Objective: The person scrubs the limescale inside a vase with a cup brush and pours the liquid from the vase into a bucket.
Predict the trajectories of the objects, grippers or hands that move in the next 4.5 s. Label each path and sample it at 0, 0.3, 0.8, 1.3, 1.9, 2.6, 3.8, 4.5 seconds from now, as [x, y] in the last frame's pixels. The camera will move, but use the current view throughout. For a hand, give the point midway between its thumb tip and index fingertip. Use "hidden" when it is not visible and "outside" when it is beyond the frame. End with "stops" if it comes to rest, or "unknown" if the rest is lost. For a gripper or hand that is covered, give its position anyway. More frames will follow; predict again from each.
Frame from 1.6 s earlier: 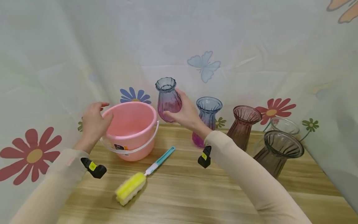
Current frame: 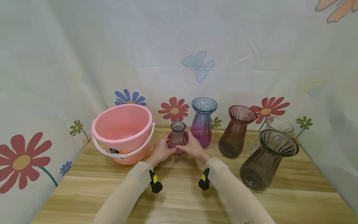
tall blue-purple glass vase: [202, 123] [202, 123] [202, 123] [202, 123] [202, 123] [203, 124] [198, 152] [196, 161]
left hand: [177, 139] [176, 136] [175, 135] [184, 132] [200, 125] [201, 125] [196, 151] [195, 161]
right hand: [182, 138] [181, 134] [183, 134] [201, 132] [212, 123] [207, 120] [204, 146] [202, 155]

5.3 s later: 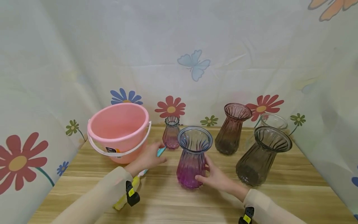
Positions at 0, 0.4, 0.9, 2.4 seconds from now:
yellow sponge cup brush with teal handle: [140, 175] [143, 172] [144, 171] [159, 99]
left hand: [170, 151] [166, 150] [165, 149] [166, 48]

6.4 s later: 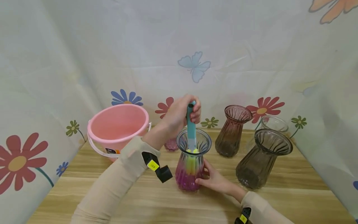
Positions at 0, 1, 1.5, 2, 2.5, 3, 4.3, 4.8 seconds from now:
yellow sponge cup brush with teal handle: [192, 143] [195, 158] [194, 147] [192, 143] [193, 157] [193, 147] [195, 157] [192, 134]
left hand: [197, 106] [203, 125] [201, 111] [196, 107] [199, 123] [198, 111] [201, 123] [197, 96]

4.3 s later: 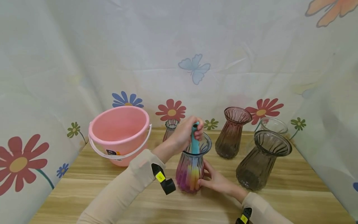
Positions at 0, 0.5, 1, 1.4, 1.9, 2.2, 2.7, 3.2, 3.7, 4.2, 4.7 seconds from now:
yellow sponge cup brush with teal handle: [195, 158] [192, 136] [195, 158] [195, 158] [194, 143] [193, 134] [195, 152] [194, 158] [192, 136] [192, 140] [194, 159]
left hand: [201, 125] [197, 99] [202, 123] [201, 125] [201, 105] [198, 95] [202, 118] [202, 125] [198, 100] [196, 104] [201, 125]

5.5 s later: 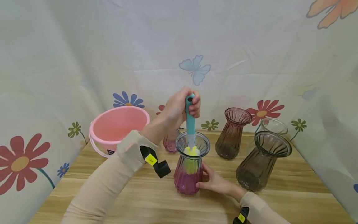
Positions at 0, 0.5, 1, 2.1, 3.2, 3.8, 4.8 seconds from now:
yellow sponge cup brush with teal handle: [191, 138] [192, 144] [195, 159] [191, 136] [194, 156] [193, 135] [195, 155]
left hand: [196, 100] [198, 107] [202, 127] [194, 97] [200, 123] [197, 96] [201, 121]

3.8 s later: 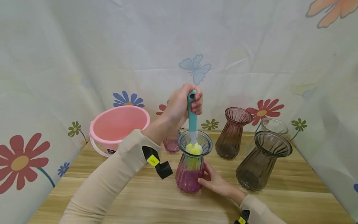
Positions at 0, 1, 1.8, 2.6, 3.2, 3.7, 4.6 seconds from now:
yellow sponge cup brush with teal handle: [194, 134] [195, 155] [191, 133] [196, 158] [193, 139] [194, 138] [196, 160]
left hand: [197, 96] [201, 121] [193, 94] [202, 126] [200, 102] [199, 101] [205, 128]

